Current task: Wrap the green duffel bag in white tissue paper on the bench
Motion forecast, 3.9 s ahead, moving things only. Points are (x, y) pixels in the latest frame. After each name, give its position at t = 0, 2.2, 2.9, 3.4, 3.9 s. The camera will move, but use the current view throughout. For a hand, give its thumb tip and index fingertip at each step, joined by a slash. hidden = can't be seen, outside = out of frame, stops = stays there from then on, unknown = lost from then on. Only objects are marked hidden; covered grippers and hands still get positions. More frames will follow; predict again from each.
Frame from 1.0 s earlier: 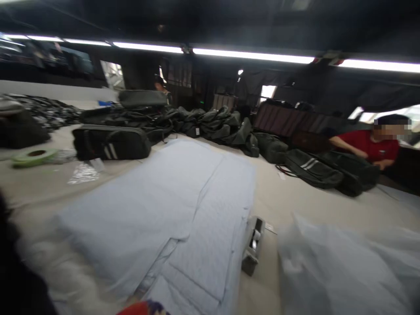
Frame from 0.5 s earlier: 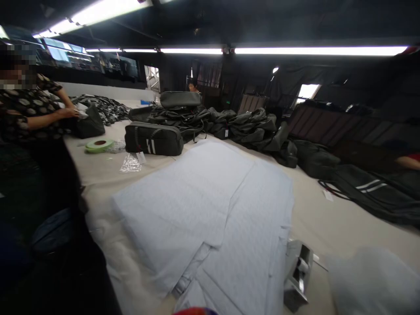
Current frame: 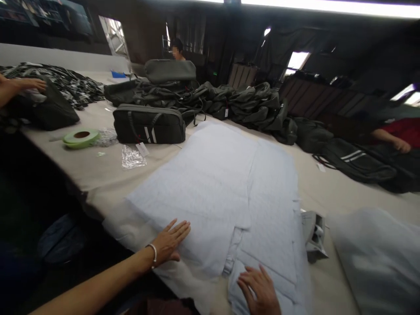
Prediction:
large translucent white wrapping sheet: (220, 210) (225, 170) (224, 168) stops
left hand: (180, 257)/(192, 229) (230, 182)/(232, 172) (226, 177)/(231, 172) (221, 154)/(225, 157) (223, 179)/(227, 173)

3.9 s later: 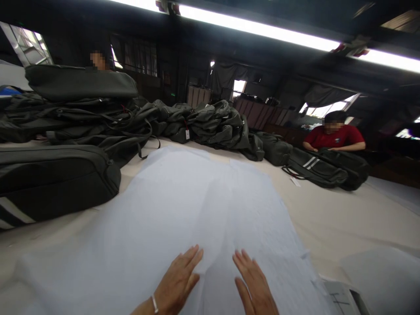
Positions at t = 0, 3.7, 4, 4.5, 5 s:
large translucent white wrapping sheet: (190, 238) (193, 230) (201, 229) (204, 232) (201, 228)
left hand: (196, 275)/(202, 253) (205, 264)/(209, 235) (194, 243)/(200, 226) (196, 249)/(208, 234) (204, 255)/(212, 236)

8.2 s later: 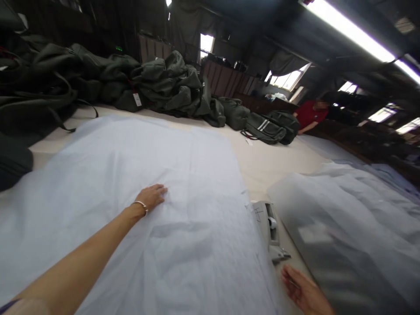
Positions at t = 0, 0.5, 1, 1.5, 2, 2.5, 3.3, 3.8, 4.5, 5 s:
large translucent white wrapping sheet: (144, 214) (151, 215) (151, 199) (150, 198) (149, 201) (149, 195) (123, 234) (87, 288) (92, 281) (123, 251)
small strip of clear tape: hidden hidden (163, 171) (175, 163) (171, 169) (171, 164) (161, 169) stops
left hand: (160, 198)/(167, 191) (167, 203)/(169, 194) (168, 203)/(171, 194) (170, 203)/(171, 193) (169, 203)/(171, 192) (171, 191)/(170, 181) unknown
right hand: (289, 267)/(288, 272) (221, 214)/(220, 211) (173, 173)/(175, 171) (179, 163)/(188, 161) (178, 169)/(181, 167) (179, 163)/(180, 164) unknown

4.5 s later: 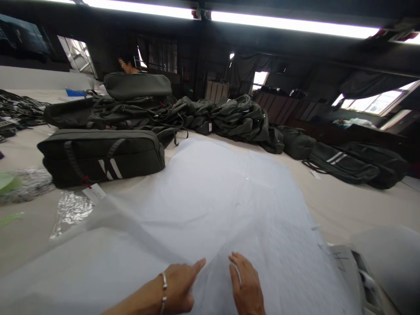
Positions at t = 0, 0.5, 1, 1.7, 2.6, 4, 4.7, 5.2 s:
large translucent white wrapping sheet: (200, 236) (206, 231) (209, 224) (214, 221) (211, 229) (214, 247) (210, 232) (213, 228)
right hand: (229, 265)/(228, 254) (235, 233)/(235, 223) (231, 215)/(234, 206) unknown

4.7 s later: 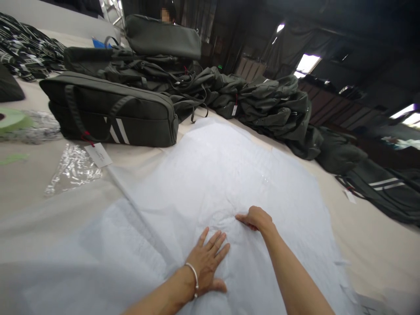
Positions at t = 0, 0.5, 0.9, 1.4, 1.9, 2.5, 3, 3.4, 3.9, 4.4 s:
large translucent white wrapping sheet: (210, 227) (214, 223) (221, 208) (226, 218) (206, 256) (202, 266) (208, 283) (203, 277) (205, 264) (205, 253)
small strip of clear tape: (235, 217) (232, 218) (239, 189) (252, 186) stops
left hand: (231, 292)/(231, 245) (231, 294)/(231, 244) (244, 238)/(241, 212) (194, 284)/(204, 244) outside outside outside outside outside outside
right hand: (236, 217)/(246, 222) (240, 212)/(247, 201) (242, 188)/(248, 180) (251, 253)/(257, 230) outside/(259, 302) outside unknown

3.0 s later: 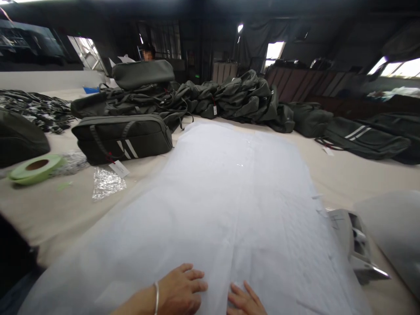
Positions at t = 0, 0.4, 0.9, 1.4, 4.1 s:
large translucent white wrapping sheet: (213, 223) (212, 226) (213, 221) (211, 215) (221, 227)
left hand: outside outside/(196, 314) (212, 303)/(224, 270) (202, 282)/(210, 266) (220, 261)/(229, 249)

